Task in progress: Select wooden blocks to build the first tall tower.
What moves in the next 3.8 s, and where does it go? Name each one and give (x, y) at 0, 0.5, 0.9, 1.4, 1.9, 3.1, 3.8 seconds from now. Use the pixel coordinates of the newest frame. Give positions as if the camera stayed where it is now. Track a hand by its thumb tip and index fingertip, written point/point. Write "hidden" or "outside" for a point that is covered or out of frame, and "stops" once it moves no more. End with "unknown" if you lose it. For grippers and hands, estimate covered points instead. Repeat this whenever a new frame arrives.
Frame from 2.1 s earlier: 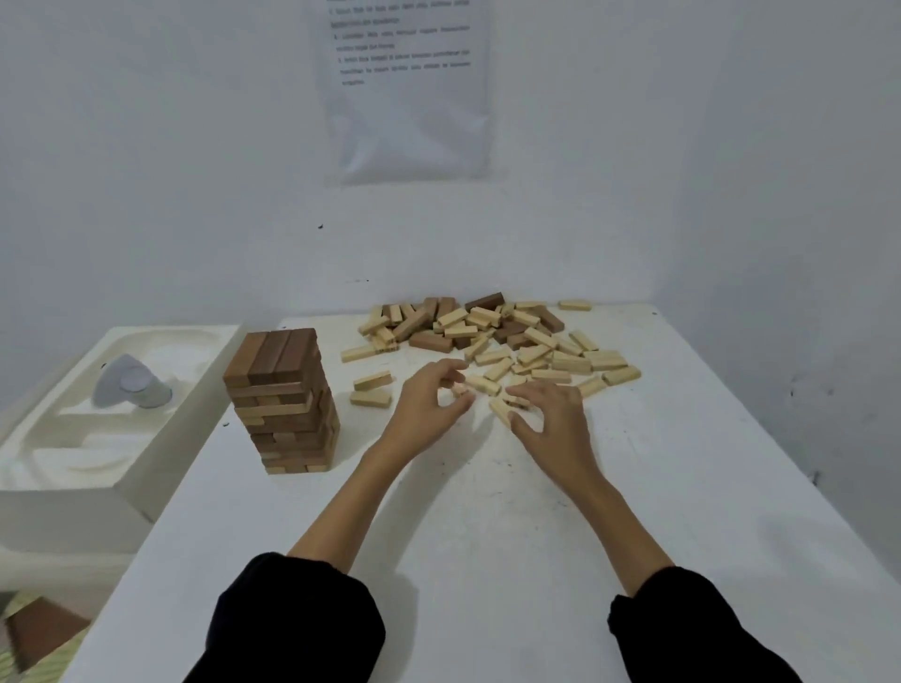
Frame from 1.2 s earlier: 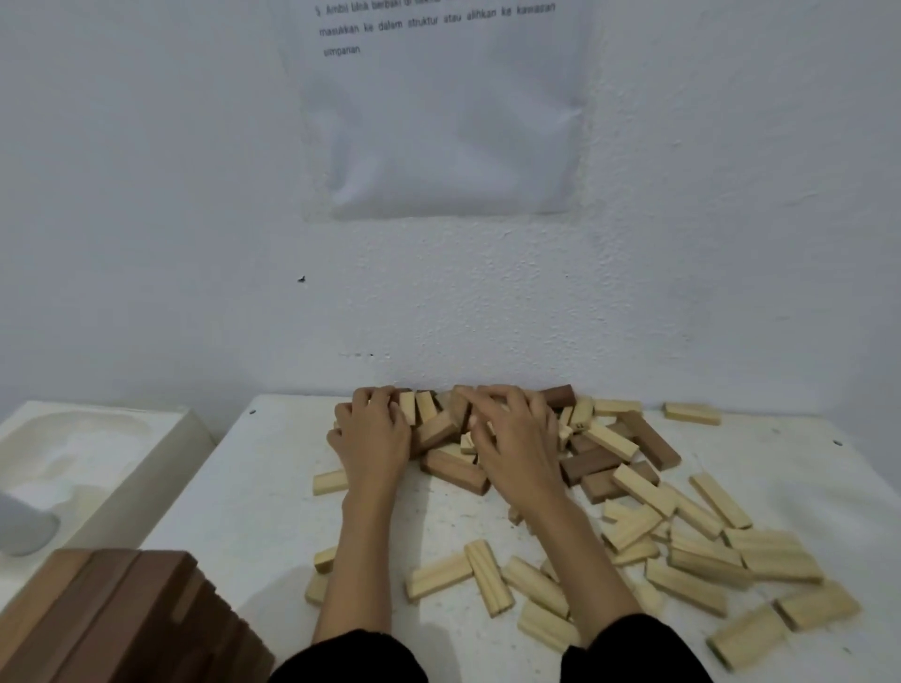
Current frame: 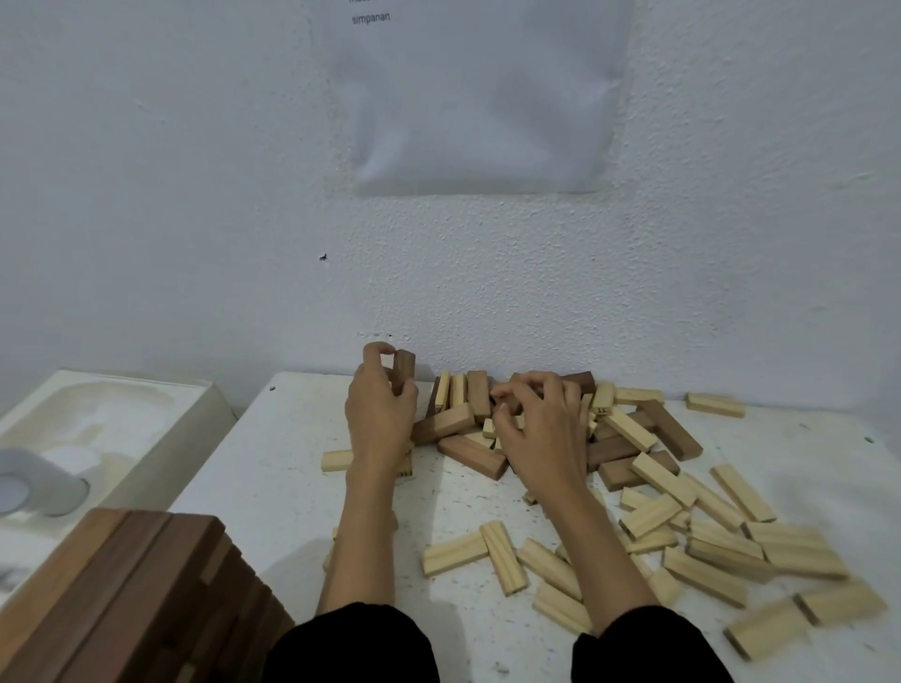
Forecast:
medium brown wooden block: (404, 369) (431, 378) (420, 382) (405, 386) hidden (474, 401) (465, 658)
dark brown wooden block: hidden hidden (439, 396) (439, 396) (441, 393) (455, 391) (493, 673)
light tan wooden block: (443, 424) (443, 424) (443, 424) (455, 424) (511, 404) (562, 419) outside
left hand: (406, 379)/(394, 349) (447, 377)/(424, 374) (413, 371)/(402, 373) (422, 374)/(412, 365) (439, 378)/(426, 368) (458, 412)/(454, 382) outside/(499, 616)
right hand: (503, 406)/(495, 396) (505, 410)/(468, 402) (485, 403)/(471, 398) (465, 430)/(468, 404) (517, 393)/(517, 376) (564, 418)/(585, 389) outside

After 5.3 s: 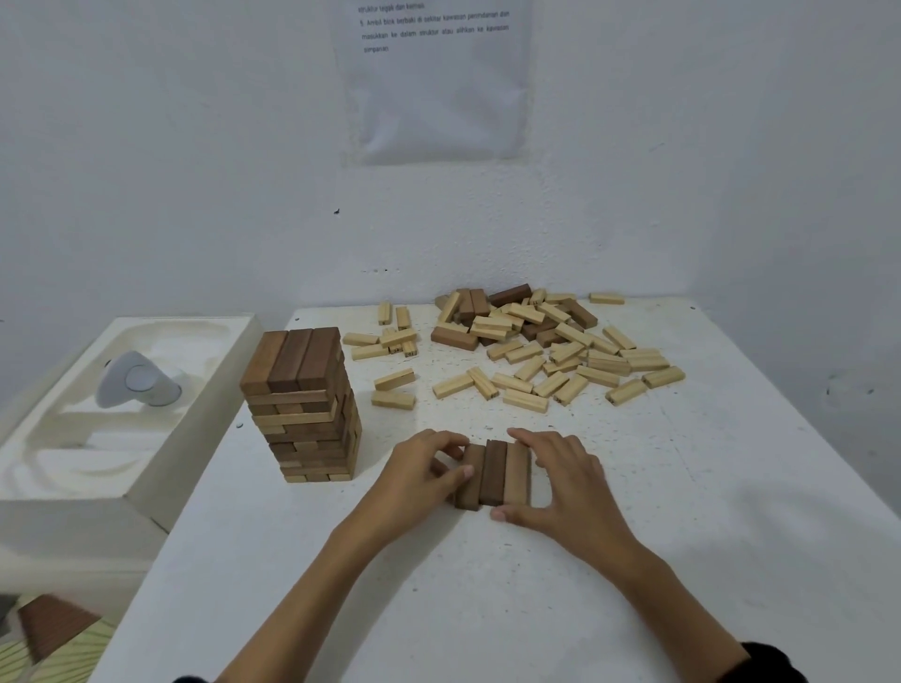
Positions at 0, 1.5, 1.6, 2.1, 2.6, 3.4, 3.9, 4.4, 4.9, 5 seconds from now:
medium brown wooden block: (470, 476) (500, 458) (500, 457) (498, 457) (501, 455) (503, 454) (504, 453) (503, 455) (503, 456) (504, 448)
light tan wooden block: (517, 475) (519, 505) (516, 503) (516, 503) (509, 502) (507, 498) (508, 497) (508, 498) (506, 498) (509, 491)
left hand: (472, 457)/(473, 430) (498, 533)/(468, 429) (499, 524)/(481, 429) (501, 540)/(457, 425) (503, 539)/(467, 434) (501, 512)/(475, 423) (492, 511)/(481, 436) (495, 513)/(488, 437) (488, 512)/(488, 441) (489, 504)/(489, 431)
right hand: (486, 525)/(501, 425) (545, 491)/(528, 434) (538, 527)/(524, 439) (522, 529)/(531, 429) (521, 529)/(529, 435) (525, 522)/(519, 426) (534, 516)/(520, 438) (529, 518)/(519, 436) (525, 518)/(513, 440) (529, 515)/(513, 432)

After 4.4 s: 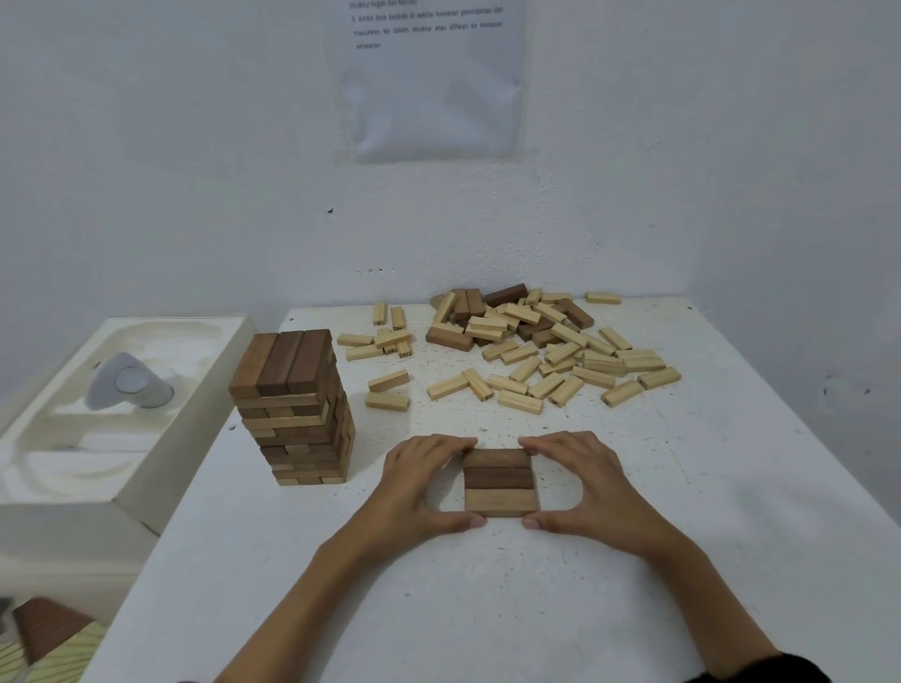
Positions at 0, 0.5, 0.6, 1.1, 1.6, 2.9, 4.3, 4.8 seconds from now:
medium brown wooden block: (497, 458) (496, 458) (497, 450) (422, 338) (289, 309) (287, 329) (284, 327) (295, 329)
dark brown wooden block: (498, 477) (498, 475) (498, 468) (424, 361) (287, 325) (285, 344) (281, 342) (290, 346)
light tan wooden block: (501, 501) (499, 500) (502, 494) (428, 391) (285, 351) (282, 366) (280, 363) (280, 371)
left hand: (488, 517)/(482, 440) (481, 516)/(482, 443) (481, 508)/(482, 434) (399, 417)/(401, 325) (254, 373)/(270, 299) (258, 394)/(280, 319) (250, 376)/(274, 303) (363, 287)/(375, 249)
right hand: (523, 522)/(513, 439) (518, 522)/(507, 443) (521, 520)/(506, 435) (449, 418)/(435, 318) (314, 362)/(304, 292) (301, 391)/(304, 300) (298, 372)/(308, 292) (436, 315)/(437, 256)

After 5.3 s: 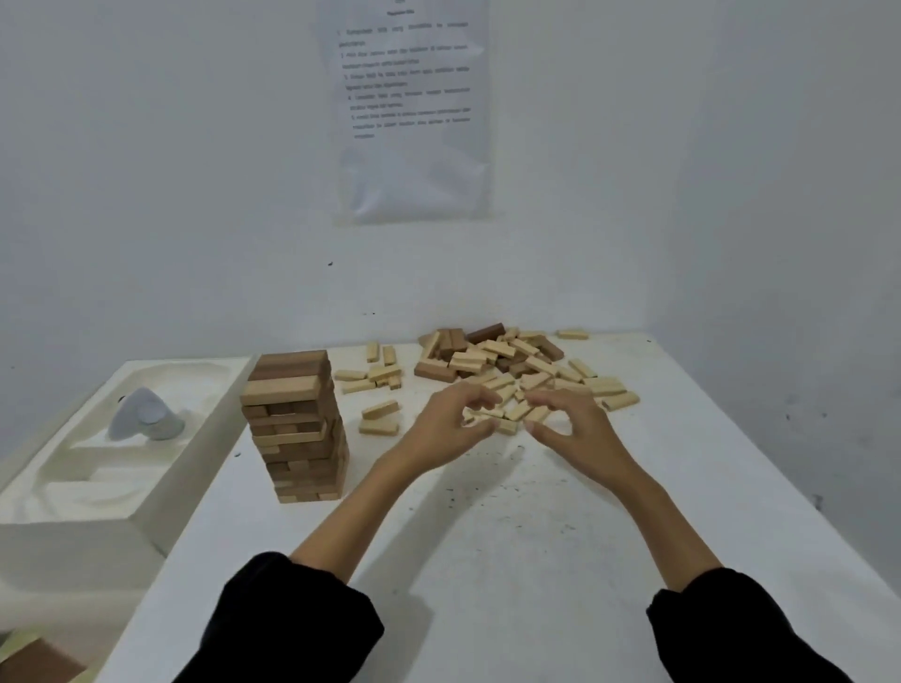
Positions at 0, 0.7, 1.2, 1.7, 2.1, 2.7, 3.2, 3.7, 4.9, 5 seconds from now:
tan wooden block: (458, 339) (458, 339) (458, 339) (458, 339) (451, 344) (450, 329) (451, 451) (454, 488) stops
dark brown wooden block: hidden (511, 357) (511, 357) (517, 357) (525, 345) (493, 349) (483, 453) (478, 486) stops
golden brown wooden block: hidden hidden hidden hidden (537, 351) (509, 358) (507, 460) (505, 487) (500, 481) (499, 481)
left hand: (496, 417)/(498, 398) (474, 333)/(474, 325) (461, 330)/(451, 325) (437, 336)/(440, 323) (441, 340)/(445, 327) (453, 331)/(448, 324) (463, 448)/(464, 421) (471, 520)/(469, 448) (482, 519)/(467, 427) (479, 520)/(467, 426)
right hand: (524, 426)/(521, 399) (502, 360)/(532, 342) (507, 365)/(522, 335) (504, 366)/(511, 340) (519, 368)/(524, 325) (486, 374)/(494, 326) (481, 490)/(489, 409) (488, 535)/(485, 443) (491, 514)/(484, 451) (489, 512)/(483, 450)

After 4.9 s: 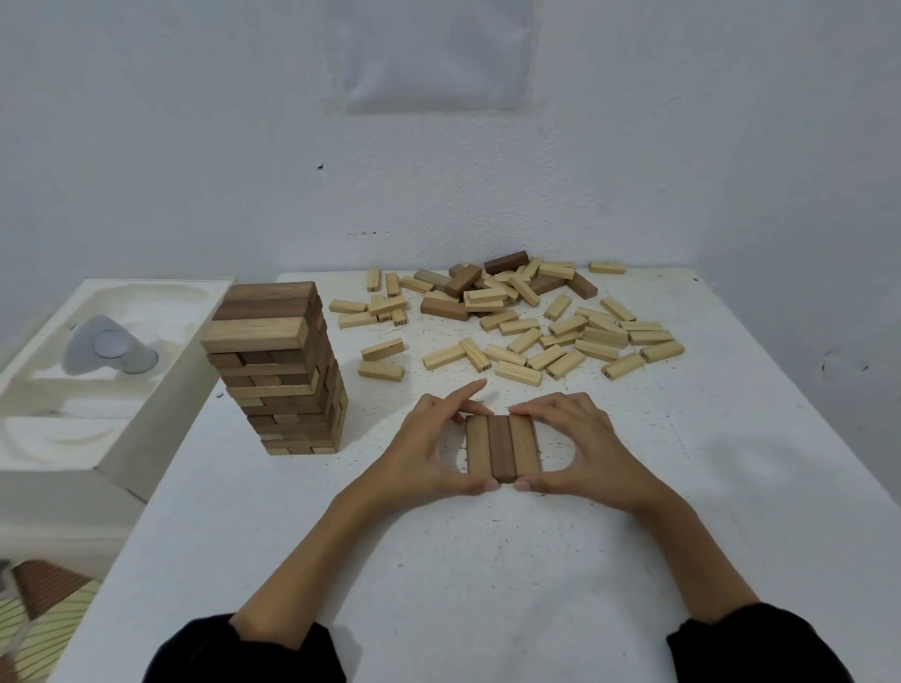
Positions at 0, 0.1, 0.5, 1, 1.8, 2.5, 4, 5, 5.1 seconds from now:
tan wooden block: (479, 448) (478, 447) (476, 447) (472, 444) (352, 280) (220, 302) stops
dark brown wooden block: (501, 448) (500, 447) (498, 447) (495, 442) (396, 274) (265, 294) (256, 301) stops
golden brown wooden block: (525, 445) (524, 444) (522, 445) (520, 444) (433, 273) (293, 293) (288, 300) stops
left hand: (501, 485)/(488, 378) (498, 484)/(487, 377) (500, 483)/(493, 412) (496, 486)/(496, 407) (375, 322)/(396, 235) (224, 331)/(261, 263) (266, 293)/(298, 236) (512, 372)/(519, 364) (513, 356)/(519, 345)
right hand: (513, 483)/(506, 407) (511, 480)/(504, 404) (505, 481)/(498, 408) (501, 484)/(492, 405) (393, 321)/(390, 230) (253, 328)/(260, 252) (324, 301)/(325, 218) (571, 383)/(560, 366) (566, 369)/(555, 347)

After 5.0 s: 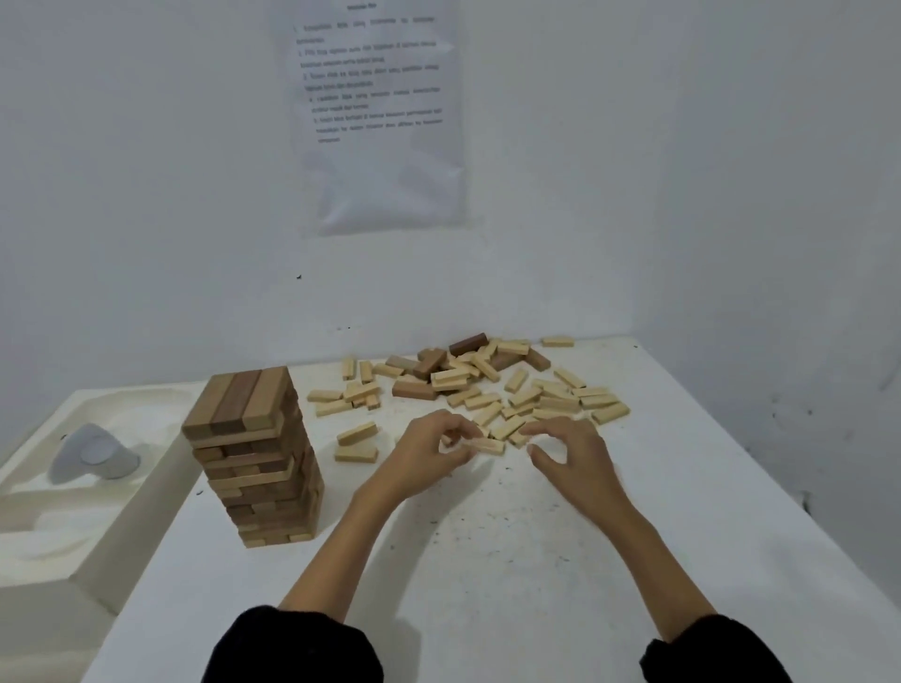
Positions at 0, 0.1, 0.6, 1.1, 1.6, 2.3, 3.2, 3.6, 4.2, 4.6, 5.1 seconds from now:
warm brown wooden block: (429, 363) (429, 363) hidden hidden hidden hidden (439, 531) (430, 514) (449, 491) (455, 503) (459, 502)
dark reddish-brown wooden block: (467, 344) (467, 344) (467, 344) (467, 344) (478, 346) (495, 330) (473, 506) (466, 512) (460, 509) (462, 522) (462, 521)
grey-brown wooden block: (504, 360) (504, 360) (504, 360) (506, 366) (511, 369) (528, 338) (527, 536) (525, 537) (477, 548) (469, 547) (469, 545)
left hand: (475, 446)/(480, 437) (475, 430)/(480, 420) (446, 346)/(448, 336) (437, 346)/(451, 341) (473, 343)/(477, 333) (499, 332)/(501, 322) (488, 516)/(480, 481) (460, 499)/(448, 462) (481, 532)/(467, 463) (471, 548)/(473, 463) (468, 589)/(427, 489)
right hand: (528, 451)/(517, 436) (524, 439)/(512, 419) (514, 364)/(506, 350) (500, 371)/(502, 357) (507, 377)/(508, 361) (519, 347)/(528, 329) (512, 507)/(516, 499) (537, 510)/(518, 500) (494, 552)/(485, 510) (529, 521)/(507, 499) (523, 557)/(503, 516)

